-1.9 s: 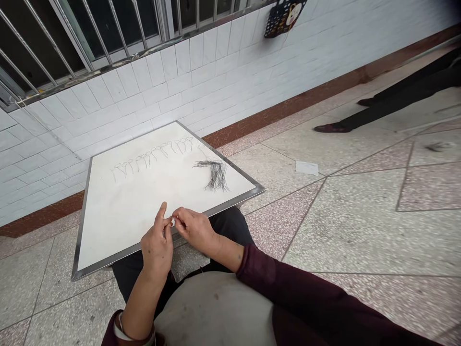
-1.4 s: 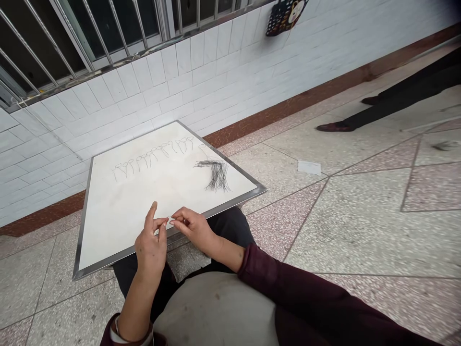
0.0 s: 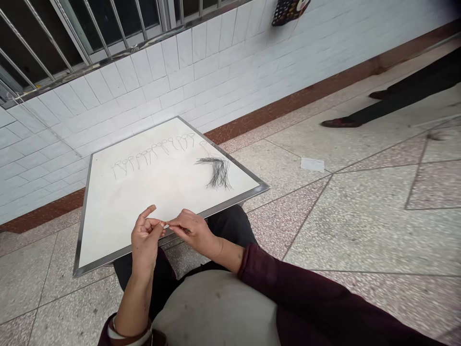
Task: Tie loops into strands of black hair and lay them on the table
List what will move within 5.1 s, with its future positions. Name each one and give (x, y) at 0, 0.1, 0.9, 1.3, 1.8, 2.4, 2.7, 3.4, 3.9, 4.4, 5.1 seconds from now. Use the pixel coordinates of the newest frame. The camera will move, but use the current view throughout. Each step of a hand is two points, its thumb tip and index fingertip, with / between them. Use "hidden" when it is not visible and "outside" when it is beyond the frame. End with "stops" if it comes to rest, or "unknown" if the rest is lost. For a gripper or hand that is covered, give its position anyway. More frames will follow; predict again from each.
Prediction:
looped black hair strand: (166, 225) (166, 225) (165, 226) (164, 226) (159, 229) (165, 224) (161, 228) (162, 228) (167, 227) (170, 221) (184, 190)
left hand: (164, 220)/(155, 207) (164, 220)/(156, 208) (163, 219)/(155, 207) (163, 221)/(156, 210) (155, 221)/(148, 209) (144, 219)/(135, 210) (157, 219)/(149, 208) (159, 223)/(152, 207) (168, 226)/(164, 209) (158, 228)/(156, 212) (202, 237)/(202, 230)
right hand: (171, 226)/(167, 226) (171, 227)/(166, 227) (169, 228)/(168, 226) (169, 230)/(166, 229) (169, 234)/(164, 230) (193, 214)/(192, 217) (167, 230)/(165, 225) (168, 230)/(164, 226) (171, 226)/(169, 229) (180, 216)/(178, 217) (194, 193)/(194, 194)

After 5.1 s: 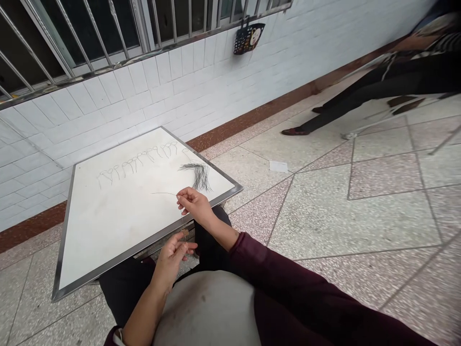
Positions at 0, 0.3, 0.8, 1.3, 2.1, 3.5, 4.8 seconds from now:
looped black hair strand: (169, 194) (168, 195) (188, 177) (192, 164) hidden hidden hidden
looped black hair strand: hidden hidden hidden hidden hidden (117, 200) (140, 235)
left hand: (186, 239)/(187, 232) (191, 242)/(191, 236) (189, 250)/(190, 245) (149, 234)/(148, 232) (122, 230)/(118, 228) (120, 231)/(117, 227) (133, 227)/(128, 220)
right hand: (177, 197)/(178, 198) (178, 198)/(178, 198) (197, 179)/(196, 180) (200, 165)/(198, 167) (162, 189)/(159, 191) (125, 215)/(122, 209) (143, 238)/(148, 239)

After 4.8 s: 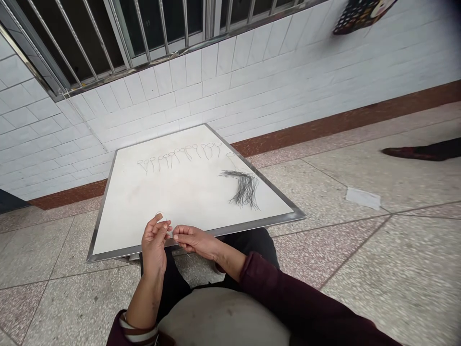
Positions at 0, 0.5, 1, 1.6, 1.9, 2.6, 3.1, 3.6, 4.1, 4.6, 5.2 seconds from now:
looped black hair strand: (170, 234) (182, 233) (178, 234) (184, 238) (186, 240) (185, 237) (188, 236) (180, 235) (179, 239) (178, 240) (175, 235)
left hand: (165, 223)/(160, 215) (180, 234)/(173, 222) (176, 235)/(167, 221) (179, 237)/(173, 221) (179, 238)/(175, 222) (181, 236)/(174, 220) (180, 234)/(178, 221) (179, 241)/(176, 221) (178, 237)/(174, 219) (177, 243)/(176, 223) (161, 233)/(158, 219)
right hand: (173, 238)/(177, 240) (180, 228)/(180, 226) (177, 226)/(175, 227) (178, 225)/(177, 227) (181, 226)/(180, 228) (181, 225)/(180, 226) (183, 223)/(183, 225) (184, 227)/(185, 230) (181, 233)/(181, 235) (181, 235)/(181, 238) (186, 223)/(187, 226)

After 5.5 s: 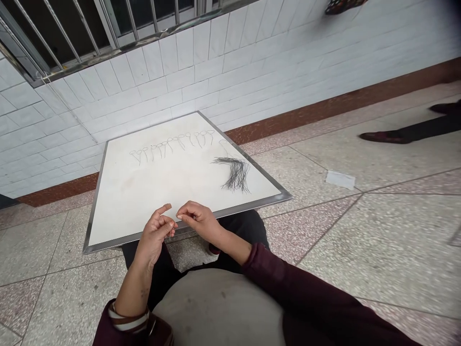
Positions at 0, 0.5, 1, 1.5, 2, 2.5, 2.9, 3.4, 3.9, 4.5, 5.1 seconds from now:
left hand: (175, 220)/(171, 205) (176, 225)/(172, 206) (168, 218)/(167, 205) (173, 217)/(167, 202) (173, 214)/(165, 199) (170, 215)/(164, 199) (166, 215)/(161, 200) stops
right hand: (178, 215)/(179, 218) (180, 218)/(178, 221) (180, 213)/(181, 217) (180, 215)/(179, 215) (178, 219)/(172, 215) (174, 221)/(175, 216) (173, 222)/(171, 216) (175, 221)/(171, 218) (176, 224)/(168, 216) (177, 224)/(168, 217) (179, 226)/(168, 220)

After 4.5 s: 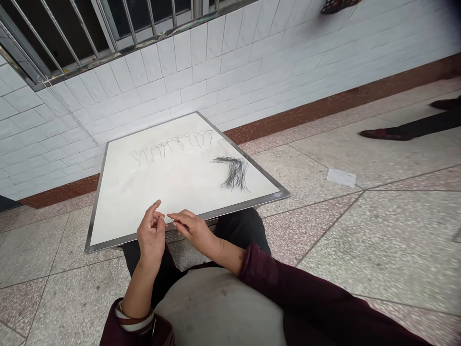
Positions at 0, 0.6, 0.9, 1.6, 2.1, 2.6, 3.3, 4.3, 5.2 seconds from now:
looped black hair strand: (167, 218) (167, 220) (168, 221) (170, 222) (172, 223) (171, 225) (175, 230) (176, 226) (183, 219)
left hand: (162, 215)/(158, 201) (164, 216)/(160, 202) (164, 216)/(160, 203) (165, 219)/(165, 205) (166, 222)/(166, 207) (163, 223)/(162, 208) (149, 220)/(146, 205) (173, 228)/(175, 209) (171, 222)/(170, 207)
right hand: (176, 222)/(167, 216) (178, 224)/(168, 219) (177, 224)/(170, 223) (179, 225)/(170, 224) (186, 226)/(175, 226) (183, 226)/(177, 226) (203, 207)/(197, 209) (182, 224)/(178, 226) (192, 214)/(189, 216)

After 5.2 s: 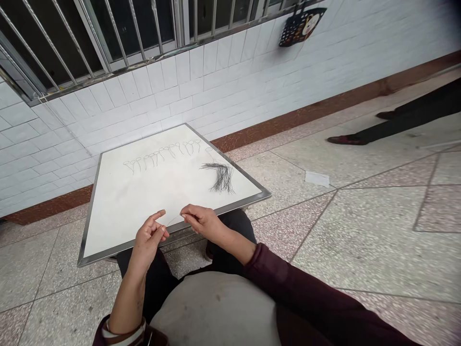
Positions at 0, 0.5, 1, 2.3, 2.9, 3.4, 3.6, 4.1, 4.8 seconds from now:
looped black hair strand: (176, 221) (206, 194) (217, 163) hidden hidden hidden hidden hidden hidden
looped black hair strand: hidden hidden hidden (129, 164) (128, 165) (105, 187) (108, 198) (134, 216) (156, 217)
left hand: (166, 224)/(164, 211) (154, 217)/(149, 208) (165, 223)/(163, 217) (133, 224)/(130, 220) (136, 224)/(134, 220) (134, 224)/(132, 219) (120, 219)/(118, 215) (133, 215)/(129, 211) (155, 220)/(149, 212)
right hand: (184, 216)/(182, 218) (203, 187)/(203, 190) (223, 163)/(222, 164) (149, 194)/(147, 194) (132, 174)/(131, 171) (123, 198)/(120, 199) (134, 214)/(134, 214) (151, 233)/(152, 233) (160, 213)/(162, 217)

